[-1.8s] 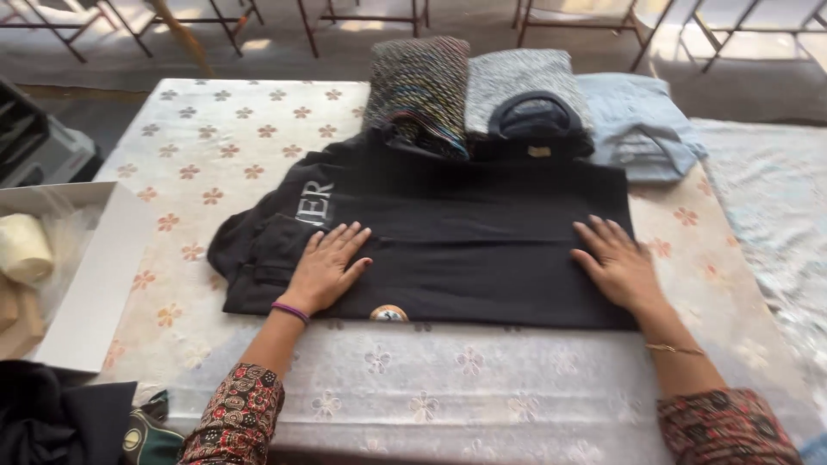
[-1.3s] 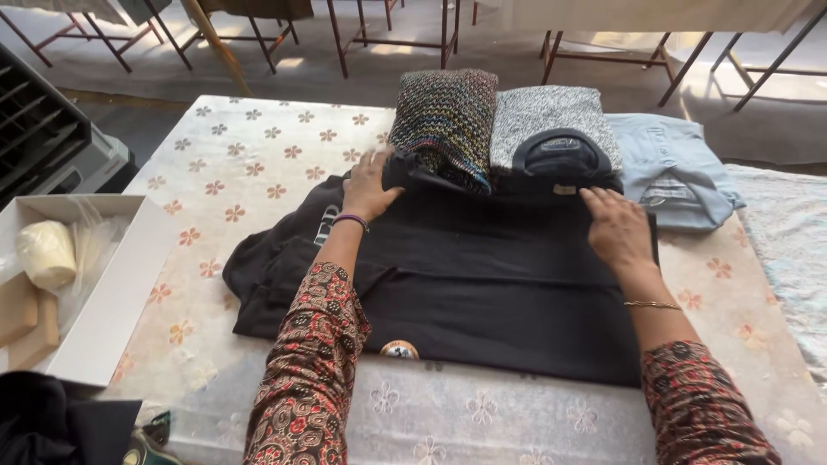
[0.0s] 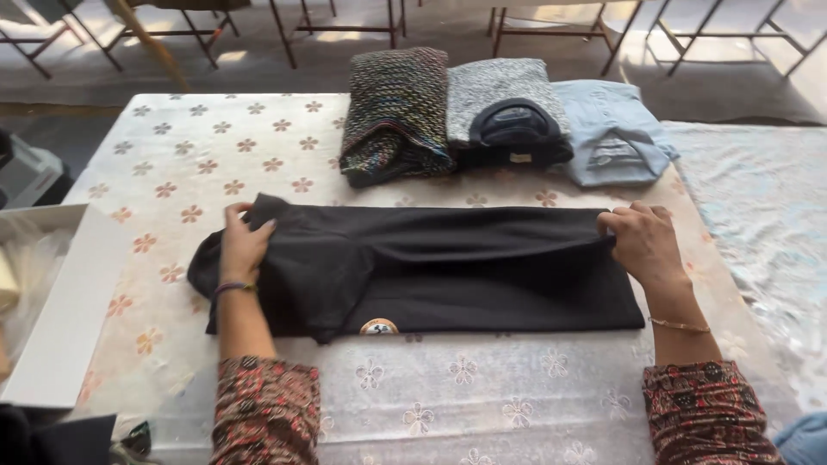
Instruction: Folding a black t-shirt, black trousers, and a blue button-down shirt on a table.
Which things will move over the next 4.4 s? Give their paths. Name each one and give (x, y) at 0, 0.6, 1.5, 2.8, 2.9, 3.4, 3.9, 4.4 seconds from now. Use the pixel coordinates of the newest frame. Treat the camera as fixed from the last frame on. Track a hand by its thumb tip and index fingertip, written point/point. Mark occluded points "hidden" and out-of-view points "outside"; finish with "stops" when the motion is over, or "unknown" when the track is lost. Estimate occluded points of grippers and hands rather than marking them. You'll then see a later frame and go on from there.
black collared t-shirt: (426, 269) (426, 261) (430, 254) (435, 252) (438, 254) (426, 252) (410, 254) (411, 253)
left hand: (276, 221)/(253, 206) (285, 204)/(279, 184) (249, 190)/(281, 191) (288, 227)/(290, 222) (277, 214)/(275, 210) (365, 219)/(341, 191) (408, 243)/(396, 198) (421, 262)/(421, 250)
right hand: (614, 235)/(606, 231) (521, 229)/(531, 197) (467, 244)/(457, 224) (355, 240)/(352, 209) (341, 245)/(340, 208) (423, 233)/(425, 207) (581, 201)/(602, 207) (574, 216)/(602, 218)

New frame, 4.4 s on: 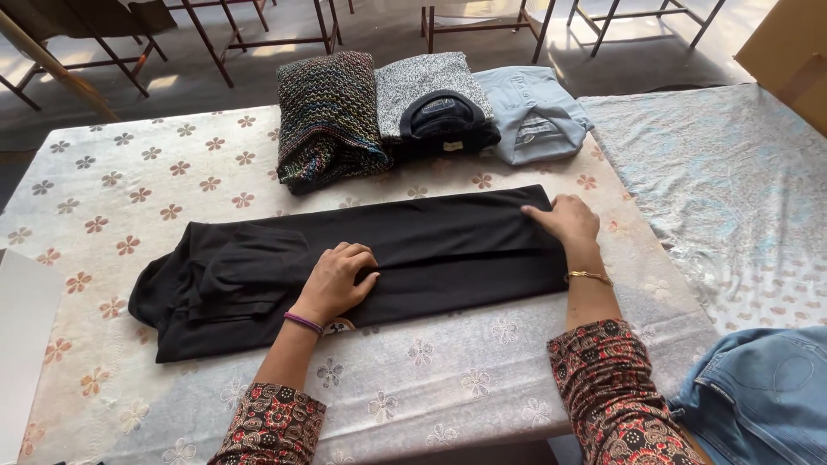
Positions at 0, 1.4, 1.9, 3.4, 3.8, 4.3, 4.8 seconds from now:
black collared t-shirt: (368, 265) (321, 273) (300, 273) (239, 280) (248, 281) (345, 268) (367, 260)
left hand: (378, 274)/(377, 261) (405, 232)/(384, 209) (429, 237)/(421, 212) (301, 329)/(300, 286) (164, 303)/(132, 295) (279, 296)/(279, 279) (346, 231)/(329, 210)
right hand: (529, 209)/(557, 208) (433, 240)/(441, 207) (447, 214)/(437, 194) (444, 227)/(437, 213) (319, 250)/(328, 223) (387, 245)/(373, 201) (356, 275)/(356, 228)

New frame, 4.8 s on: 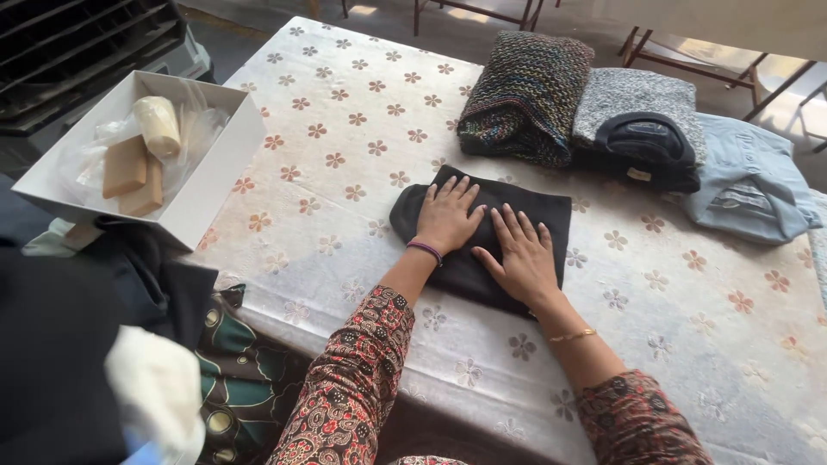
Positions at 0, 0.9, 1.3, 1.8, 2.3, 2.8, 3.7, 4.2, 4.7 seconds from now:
black collared t-shirt: (488, 239) (477, 235) (543, 262) (525, 250) (539, 248) (539, 247) (529, 255) (520, 257) (736, 228)
left hand: (481, 206)/(474, 181) (489, 258)/(483, 207) (490, 295)/(521, 248) (472, 227)/(469, 204) (502, 250)/(483, 228) (502, 260)/(507, 223) (453, 228)/(454, 210) (477, 228)/(463, 202) (668, 227)/(695, 166)
right hand: (477, 246)/(496, 207) (527, 271)/(551, 248) (615, 265)/(593, 266) (543, 200)/(561, 178) (520, 277)/(544, 246) (574, 303)/(574, 285) (566, 293)/(574, 288) (554, 275)/(574, 265) (777, 241)/(793, 214)

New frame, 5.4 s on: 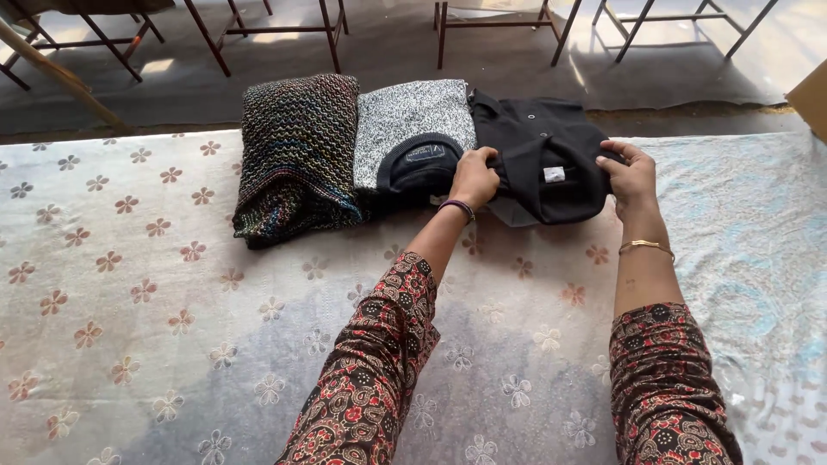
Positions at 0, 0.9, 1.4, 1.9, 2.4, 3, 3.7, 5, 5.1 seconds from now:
black collared t-shirt: (543, 158) (514, 174) stops
black trousers: hidden outside outside outside (165, 405) (192, 377) (530, 342) (394, 320) (395, 320)
left hand: (492, 171)/(495, 153) outside unknown
right hand: (597, 157)/(600, 142) (399, 318)/(393, 315) (393, 322)/(388, 316) (395, 320)/(390, 315) (388, 335)/(394, 297) (363, 378)/(356, 306) (382, 333)/(365, 292) (461, 295)/(465, 272) (493, 276)/(485, 265)

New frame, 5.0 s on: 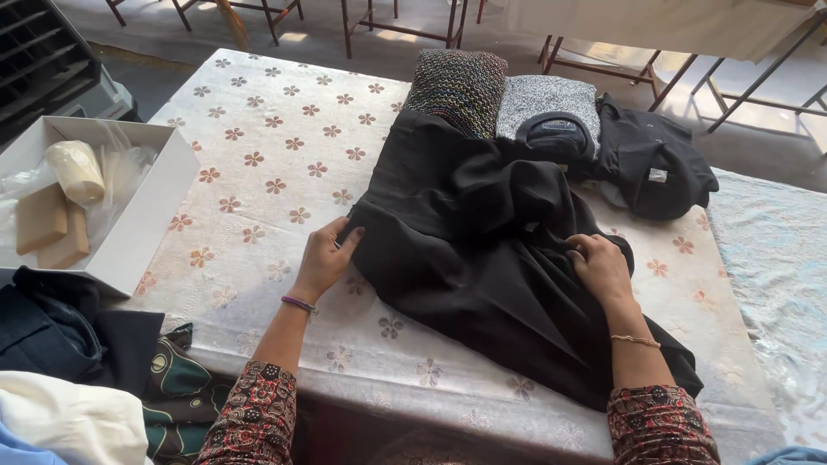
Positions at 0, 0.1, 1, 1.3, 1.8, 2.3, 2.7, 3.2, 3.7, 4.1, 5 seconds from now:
black trousers: (510, 252) (512, 252) (529, 261) (522, 257) (527, 271) (528, 267) (476, 247) (469, 246) (447, 240) (464, 232) (410, 150)
left hand: (364, 231)/(355, 232) (370, 241)/(367, 233) (377, 260)/(364, 234) (374, 256)/(368, 241) (387, 259)/(357, 202) (392, 263)/(385, 223) (328, 187)/(318, 167) (297, 200)/(295, 183) (280, 181)/(271, 171) (323, 204)/(331, 186) (214, 139)/(202, 129)
right hand: (565, 253)/(571, 237) (596, 246)/(590, 237) (400, 230)/(412, 214) (402, 214)/(408, 208) (403, 250)/(407, 243) (403, 250)/(401, 238) (501, 264)/(498, 225) (541, 275)/(534, 270) (499, 309)/(504, 297) (589, 256)/(591, 257) (490, 221)/(486, 218)

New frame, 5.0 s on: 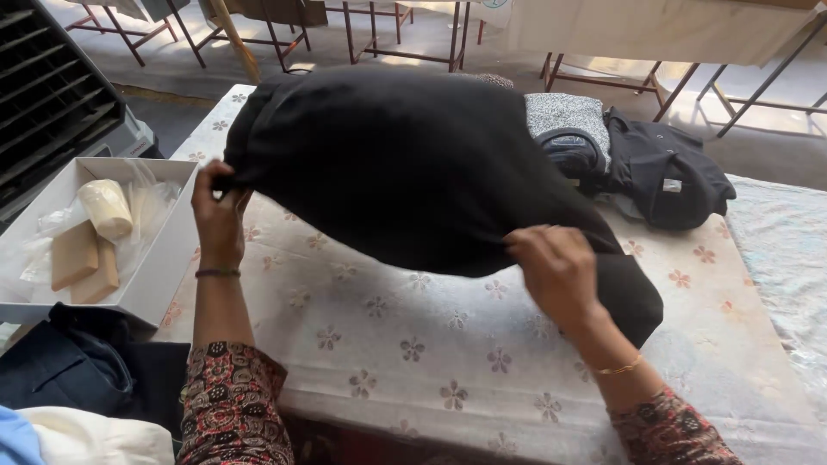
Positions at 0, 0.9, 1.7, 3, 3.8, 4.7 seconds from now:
black trousers: (433, 181) (392, 268) (415, 241) (434, 237) (428, 265) (415, 263)
left hand: (242, 182)/(231, 173) (227, 238)/(194, 219) (418, 279)/(424, 268) (445, 286)/(453, 274) (480, 332)/(480, 318) (517, 310)/(517, 260)
right hand: (519, 246)/(515, 243) (440, 342)/(439, 332) (539, 367)/(541, 351) (706, 241)/(721, 244) (688, 327)/(699, 316) (680, 306)/(726, 309)

